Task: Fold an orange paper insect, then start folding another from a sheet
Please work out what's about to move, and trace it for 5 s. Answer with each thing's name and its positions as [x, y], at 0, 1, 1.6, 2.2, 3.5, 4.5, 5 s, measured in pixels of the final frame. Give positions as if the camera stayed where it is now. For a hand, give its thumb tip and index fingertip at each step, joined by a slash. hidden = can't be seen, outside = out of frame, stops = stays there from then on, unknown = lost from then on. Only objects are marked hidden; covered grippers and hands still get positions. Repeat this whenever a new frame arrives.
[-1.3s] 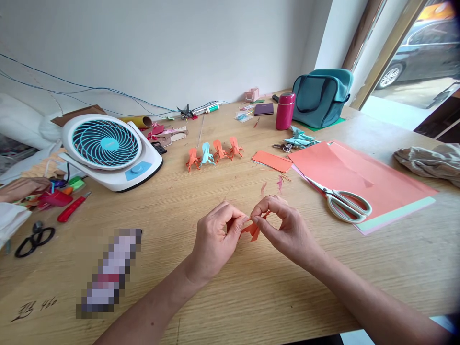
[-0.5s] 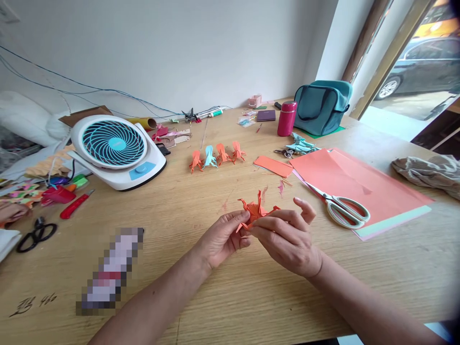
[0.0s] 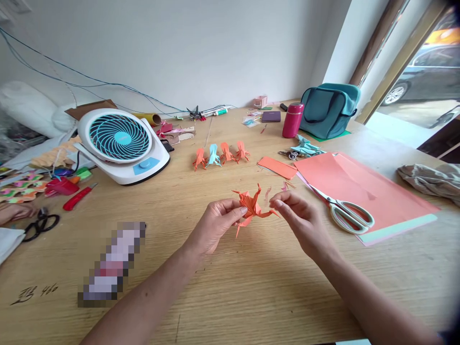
orange paper insect: [251, 206] [260, 203] [258, 206] [255, 205] [250, 198] [252, 211] [253, 214]
left hand: [251, 208]/[256, 211] [258, 217]/[258, 212] [261, 214]/[256, 217] [258, 213]/[249, 220] [251, 207]/[247, 210] [253, 216]/[250, 222] [254, 217]/[251, 219]
right hand: [275, 203]/[273, 208] [264, 207]/[267, 216] [261, 210]/[264, 219] [256, 218]/[258, 222] [258, 211]/[251, 213] [253, 214]/[258, 225] [256, 218]/[258, 225]

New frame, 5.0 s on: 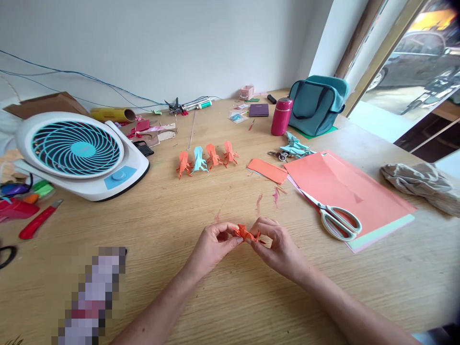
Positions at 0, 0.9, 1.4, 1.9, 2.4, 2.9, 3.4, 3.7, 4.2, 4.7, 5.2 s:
orange paper insect: [245, 234] [235, 228] [220, 187] stops
left hand: [246, 238]/[244, 239] [230, 226]/[231, 226] [217, 182]/[215, 182] [210, 188]/[213, 189] [211, 198]/[221, 193] [216, 197]/[221, 195] [216, 196]/[222, 195] [215, 195]/[221, 195] [213, 190]/[220, 184] [217, 189]/[218, 191] [215, 194]/[220, 192]
right hand: [249, 238]/[251, 247] [258, 223]/[253, 221] [258, 221]/[255, 223] [261, 219]/[256, 223] [225, 192]/[220, 191] [225, 191]/[226, 196] [226, 190]/[224, 194] [227, 188]/[222, 192] [227, 189]/[221, 192] [227, 189]/[221, 193] [228, 185]/[218, 187]

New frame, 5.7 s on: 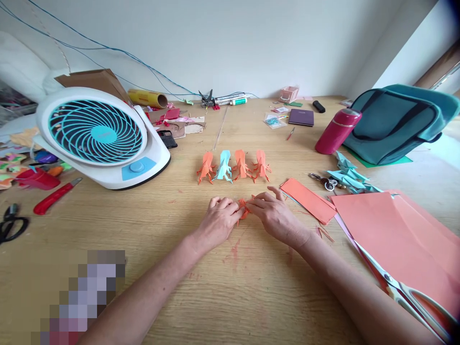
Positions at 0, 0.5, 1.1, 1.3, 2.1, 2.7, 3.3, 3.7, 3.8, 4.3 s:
small orange paper sheet: [387, 234] [387, 234] [387, 234] [387, 234] [387, 234] [379, 226] [411, 227] outside [410, 222] [294, 285]
left hand: [236, 216]/[245, 211] [238, 216]/[245, 214] [233, 215]/[246, 214] [219, 208]/[236, 197] [233, 218]/[231, 210] [233, 218]/[230, 211] [221, 218]/[224, 201] [252, 239]/[245, 215] [289, 290]/[272, 231] [277, 289]/[275, 281]
right hand: [255, 209]/[243, 211] [256, 210]/[247, 212] [258, 214]/[245, 212] [258, 217]/[244, 213] [342, 262]/[328, 246] [389, 214]/[398, 221] outside outside outside [331, 276]/[316, 254]

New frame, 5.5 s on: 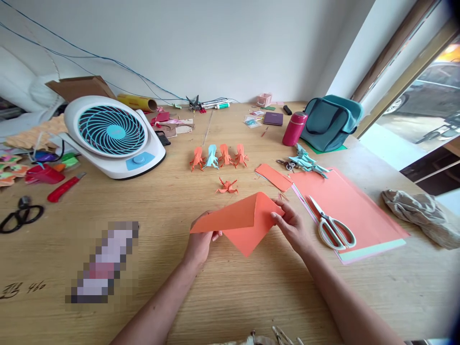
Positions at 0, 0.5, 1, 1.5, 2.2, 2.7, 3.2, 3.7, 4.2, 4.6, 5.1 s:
small orange paper sheet: [243, 221] [229, 236] [230, 243] [224, 240] [228, 228] [229, 232] [222, 232] [213, 237] [205, 242] [212, 243] [215, 243]
left hand: [222, 218]/[221, 222] [222, 255]/[233, 285] [234, 265]/[249, 246] [244, 262]/[248, 251] [243, 239]/[230, 245] [229, 229]/[219, 234] [241, 238]/[237, 238] [236, 245]/[234, 248] [248, 247]/[241, 245] [248, 245]/[243, 240] [246, 236]/[240, 238]
right hand: [272, 212]/[268, 201] [257, 226]/[258, 205] [254, 229]/[256, 210] [270, 248]/[252, 238] [258, 235]/[262, 244] [264, 239]/[260, 237] [261, 239]/[260, 241] [255, 239]/[256, 243] [246, 238]/[251, 242] [250, 234]/[253, 238] [254, 228]/[253, 218]

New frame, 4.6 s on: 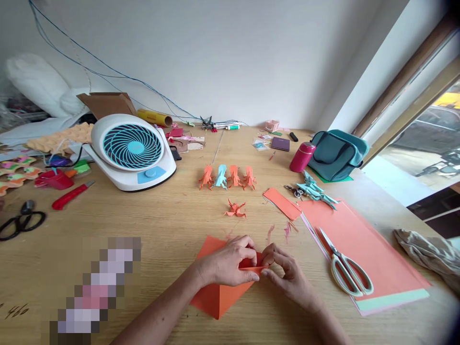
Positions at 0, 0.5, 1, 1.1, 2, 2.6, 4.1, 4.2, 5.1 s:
small orange paper sheet: [223, 278] [225, 279] [224, 276] [223, 277] [226, 280] [229, 283] [228, 279] [228, 278] [235, 282]
left hand: [259, 282]/[253, 274] [256, 271]/[250, 273] [256, 269]/[254, 273] [256, 269]/[255, 273] [258, 265]/[252, 270] [258, 266]/[253, 270] [253, 265]/[248, 270] [253, 264]/[248, 271] [264, 267]/[253, 279]
right hand: [261, 269]/[264, 274] [266, 262]/[264, 249] [265, 260]/[259, 261] [265, 260]/[259, 261] [266, 263]/[261, 263] [265, 262]/[265, 263] [267, 267]/[270, 265] [268, 266]/[268, 256] [277, 259]/[266, 259]

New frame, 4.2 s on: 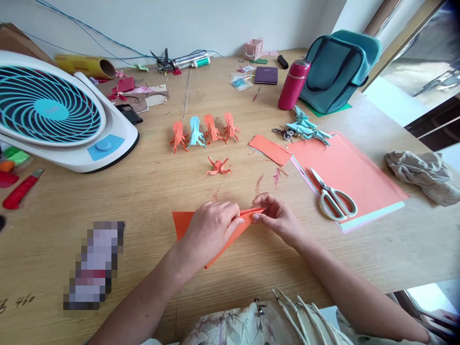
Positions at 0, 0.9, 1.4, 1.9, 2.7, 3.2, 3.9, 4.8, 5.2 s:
left hand: [239, 217]/[234, 225] [247, 220]/[237, 233] [246, 222]/[237, 236] [246, 222]/[237, 235] [238, 219]/[234, 228] [233, 213]/[230, 221] [235, 213]/[235, 213] [239, 215]/[240, 215] [240, 243]/[242, 227]
right hand: [253, 218]/[254, 207] [261, 209]/[252, 210] [262, 207]/[251, 209] [262, 207]/[250, 208] [263, 205]/[252, 211] [262, 205]/[257, 217] [260, 212]/[262, 219] [258, 219]/[255, 223] [256, 229]/[247, 231]

